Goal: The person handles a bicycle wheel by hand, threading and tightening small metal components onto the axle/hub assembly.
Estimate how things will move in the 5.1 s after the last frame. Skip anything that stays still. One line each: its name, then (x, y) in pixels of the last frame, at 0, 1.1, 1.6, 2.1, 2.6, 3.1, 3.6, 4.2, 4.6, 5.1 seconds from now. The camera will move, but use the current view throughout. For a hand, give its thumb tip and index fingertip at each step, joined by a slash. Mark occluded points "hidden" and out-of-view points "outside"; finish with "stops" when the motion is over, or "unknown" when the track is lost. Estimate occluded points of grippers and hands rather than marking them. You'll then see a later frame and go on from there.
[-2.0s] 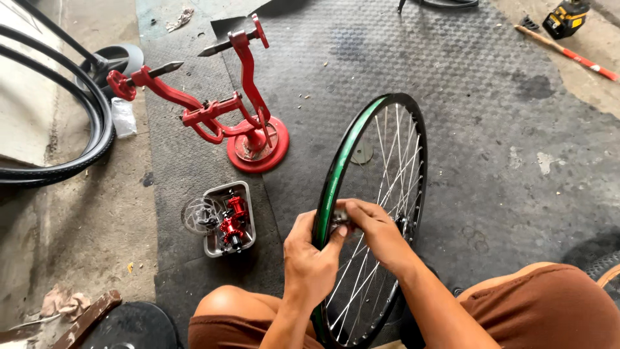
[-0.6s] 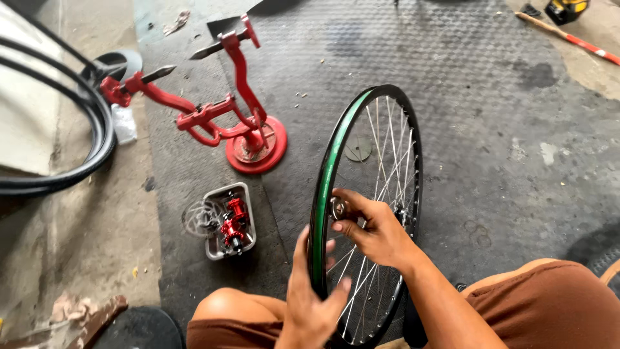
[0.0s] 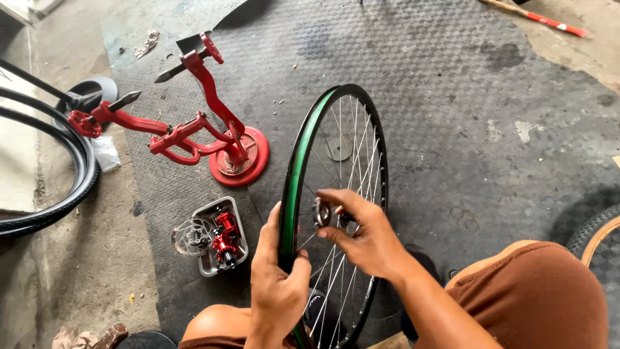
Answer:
black bicycle wheel with green rim tape: (334, 219) (332, 221) (333, 223) (332, 222) (330, 224) (346, 201) (342, 201) (331, 211) (324, 220) (304, 229)
round silver spoke wrench: (322, 212) (310, 212) (311, 210) (309, 210) (302, 215) (315, 216) (312, 234) (308, 235) (315, 235) (311, 230)
left hand: (303, 258)/(285, 207) (306, 249)/(289, 199) (303, 244)/(288, 195) (302, 244)/(284, 196) (298, 246)/(281, 202) (312, 240)/(293, 203) (318, 242)/(302, 209) (311, 240)/(291, 212) (309, 248)/(295, 218) (301, 239)/(283, 214)
right hand: (318, 235)/(317, 192) (311, 233)/(309, 202) (311, 217)/(301, 202) (307, 199)/(297, 204) (304, 234)/(300, 203) (311, 227)/(309, 205) (302, 218)/(301, 234) (310, 241)/(301, 217) (306, 223)/(296, 232) (318, 233)/(307, 212)

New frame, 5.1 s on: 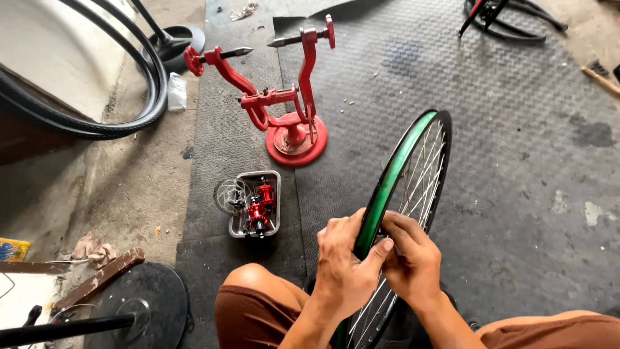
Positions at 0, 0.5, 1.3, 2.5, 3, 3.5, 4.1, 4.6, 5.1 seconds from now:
round silver spoke wrench: (384, 236) (381, 242) (386, 243) (387, 240) (388, 244) (385, 246) (382, 250) (386, 235) (376, 231)
left hand: (390, 240)/(377, 212) (387, 253)/(381, 223) (384, 256)/(373, 221) (389, 263)/(377, 230) (390, 260)/(381, 233) (386, 259)/(376, 231) (360, 336)/(341, 282) (372, 255)/(367, 209) (370, 253)/(365, 209)
right hand: (387, 241)/(387, 218) (380, 223)/(371, 239) (384, 223)/(376, 236) (383, 248)/(382, 229) (389, 259)/(385, 231) (392, 264)/(385, 225) (371, 267)/(374, 239) (379, 251)/(391, 214) (367, 247)/(377, 214)

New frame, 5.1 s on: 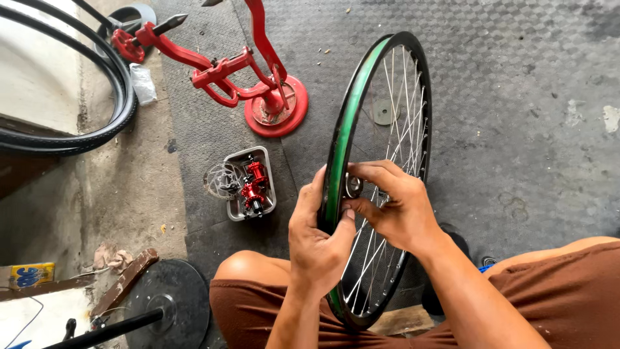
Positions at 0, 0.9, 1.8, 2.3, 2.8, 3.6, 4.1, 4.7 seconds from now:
black bicycle wheel with green rim tape: (376, 181) (379, 185) (381, 194) (371, 195) (374, 191) (371, 188) (375, 192) (365, 187)
round silver spoke wrench: (354, 185) (370, 191) (372, 193) (353, 193) (355, 193) (344, 191) (344, 207) (342, 204)
left hand: (348, 212)/(333, 165) (358, 215)/(341, 166) (357, 224)/(343, 173) (354, 216)/(336, 173) (351, 218)/(331, 173) (340, 221)/(323, 176) (343, 222)/(336, 196) (344, 219)/(331, 189)
right hand: (348, 205)/(349, 167) (363, 164)/(352, 172) (370, 177)/(358, 176) (357, 204)/(354, 182) (350, 173)/(343, 177) (345, 181)/(335, 174) (353, 192)/(333, 196) (347, 224)/(339, 188)

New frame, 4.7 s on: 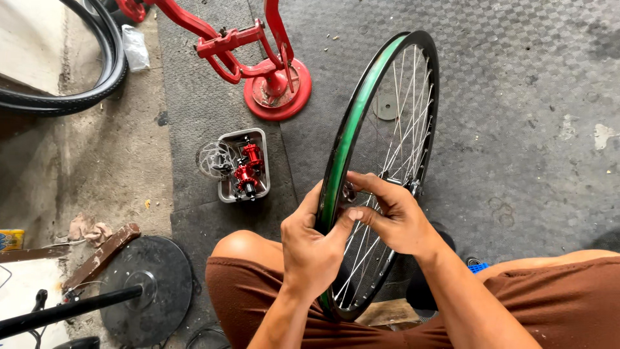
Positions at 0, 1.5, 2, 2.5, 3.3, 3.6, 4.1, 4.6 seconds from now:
black bicycle wheel with green rim tape: (377, 176) (389, 176) (384, 177) (381, 180) (383, 181) (378, 184) (385, 185) (387, 169)
round silver spoke wrench: (348, 192) (364, 198) (357, 187) (356, 189) (361, 184) (357, 183) (359, 192) (385, 149)
left hand: (352, 206)/(342, 175) (369, 216)/(357, 176) (366, 208)/(352, 176) (364, 205)/(346, 171) (367, 204)/(350, 172) (365, 203)/(348, 170) (366, 215)/(351, 180) (362, 261)/(343, 216)
right hand: (351, 213)/(346, 176) (358, 177)/(348, 196) (361, 192)/(349, 190) (362, 205)/(351, 182) (364, 180)/(361, 169) (360, 202)/(350, 174) (362, 182)/(350, 169) (376, 174)/(378, 138)

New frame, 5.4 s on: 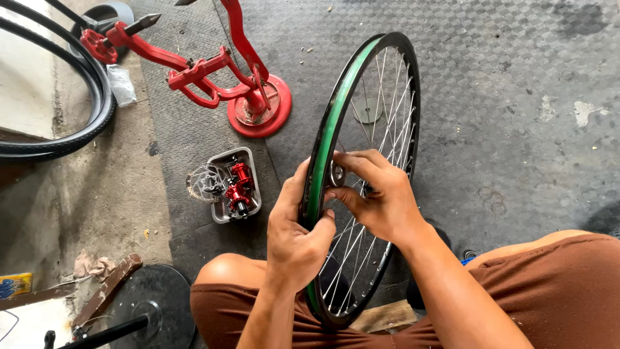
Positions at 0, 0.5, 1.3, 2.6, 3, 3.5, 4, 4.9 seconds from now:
black bicycle wheel with green rim tape: (361, 181) (363, 191) (360, 188) (362, 189) (362, 190) (364, 194) (366, 191) (366, 187)
round silver spoke wrench: (336, 174) (346, 178) (345, 170) (350, 177) (359, 179) (366, 181) (358, 184) (346, 180)
left hand: (327, 216)/(314, 157) (331, 215)/(322, 159) (339, 200)/(324, 151) (348, 195)/(340, 165) (352, 198)/(344, 169) (355, 199)/(347, 174) (353, 205)/(343, 163) (350, 244)/(317, 189)
right hand: (331, 194)/(333, 154) (348, 182)/(342, 166) (345, 184)/(343, 149) (353, 188)/(350, 158) (356, 188)/(352, 164) (366, 165)/(352, 167) (356, 161)/(343, 174) (354, 182)/(342, 160)

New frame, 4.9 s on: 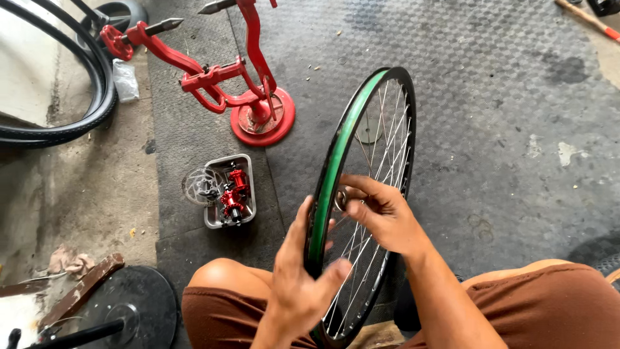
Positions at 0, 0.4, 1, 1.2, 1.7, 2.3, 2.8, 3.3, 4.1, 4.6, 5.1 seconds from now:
round silver spoke wrench: (341, 200) (361, 169) (343, 186) (343, 188) (344, 187) (346, 194) (346, 192) (352, 202) (339, 194) (370, 200) (345, 195)
left hand: (345, 261)/(314, 206) (338, 277)/(317, 231) (338, 214)/(323, 163) (339, 212)/(321, 164) (344, 210)/(327, 161) (341, 224)/(332, 175) (343, 219)/(336, 178) (347, 227)/(333, 181) (341, 211)/(334, 193) (358, 223)/(347, 188) (344, 212)/(335, 186)
right hand: (348, 202)/(338, 181) (359, 191)/(360, 158) (337, 207)/(344, 169) (337, 209)/(341, 171) (340, 205)/(347, 168) (352, 200)/(335, 192) (349, 191)/(340, 185) (349, 179)/(341, 185) (341, 220)/(345, 182) (364, 183)/(359, 193) (345, 209)/(344, 180)

